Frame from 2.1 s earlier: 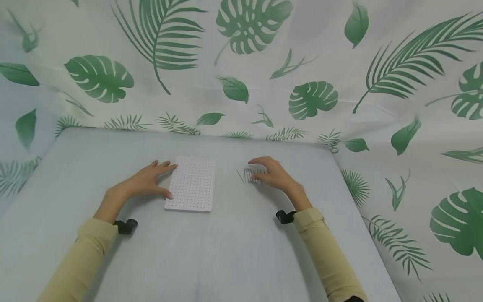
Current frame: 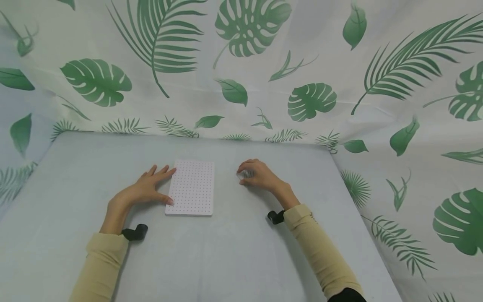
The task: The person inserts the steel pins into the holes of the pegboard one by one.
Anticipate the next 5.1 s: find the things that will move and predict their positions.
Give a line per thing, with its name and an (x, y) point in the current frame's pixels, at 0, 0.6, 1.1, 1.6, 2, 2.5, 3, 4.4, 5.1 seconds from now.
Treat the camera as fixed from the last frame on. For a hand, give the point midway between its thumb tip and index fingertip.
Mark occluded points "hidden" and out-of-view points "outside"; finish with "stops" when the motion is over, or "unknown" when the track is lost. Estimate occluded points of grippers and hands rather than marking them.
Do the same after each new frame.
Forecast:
thin steel pin: (240, 177) (240, 177) (240, 175) (235, 171) (226, 167) (219, 164) (212, 166) (198, 165) (198, 166)
right hand: (247, 178) (247, 177) (247, 175) (242, 171) (233, 168) (227, 164) (222, 165) (207, 165) (206, 166)

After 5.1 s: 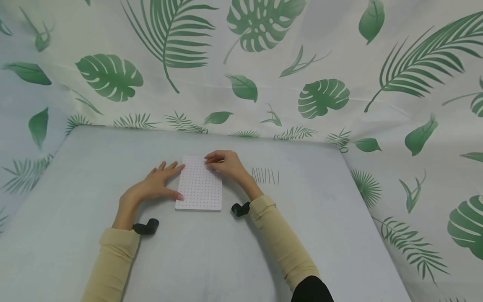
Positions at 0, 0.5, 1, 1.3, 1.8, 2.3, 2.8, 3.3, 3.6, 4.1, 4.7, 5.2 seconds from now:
right hand: (215, 162) (219, 160) (230, 161) (237, 163) (249, 165) (261, 169) (261, 173) (260, 174) (262, 172) (262, 172) (257, 169) (252, 169)

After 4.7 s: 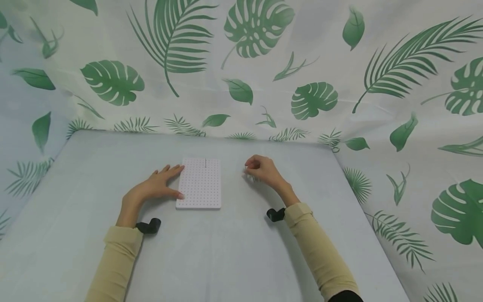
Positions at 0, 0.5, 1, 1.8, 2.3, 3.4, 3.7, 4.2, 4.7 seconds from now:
thin steel pin: (246, 169) (241, 169) (236, 167) (222, 165) (217, 165) (207, 165) stops
right hand: (254, 168) (249, 169) (244, 166) (230, 162) (226, 163) (216, 162) (215, 164) stops

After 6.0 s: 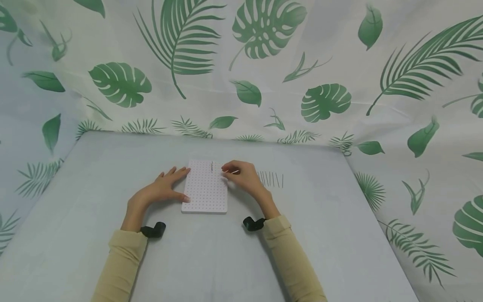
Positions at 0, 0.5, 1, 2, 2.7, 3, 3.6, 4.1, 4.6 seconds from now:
right hand: (231, 172) (241, 172) (250, 170) (267, 176) stops

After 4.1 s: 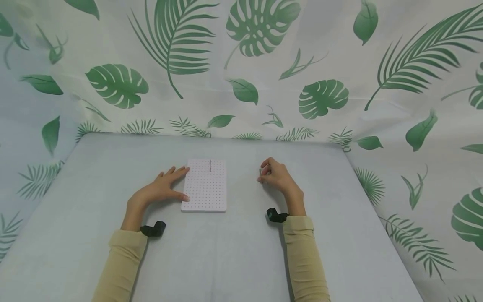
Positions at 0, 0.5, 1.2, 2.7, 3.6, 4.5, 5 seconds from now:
thin steel pin: (261, 173) (259, 172) (251, 171) (224, 170) (212, 170) stops
right hand: (269, 173) (267, 173) (259, 170) (234, 168) (222, 168) (217, 171) (219, 171)

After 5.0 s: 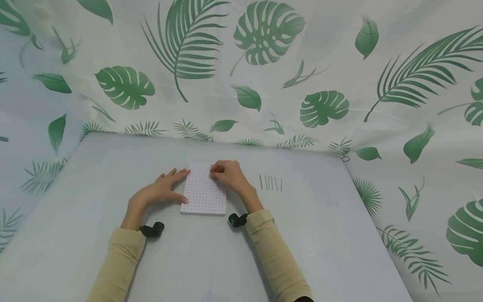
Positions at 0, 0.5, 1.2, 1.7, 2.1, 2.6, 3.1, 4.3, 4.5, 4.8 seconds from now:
right hand: (220, 174) (220, 174) (227, 175) (239, 176) (247, 177) (260, 179) (268, 180) stops

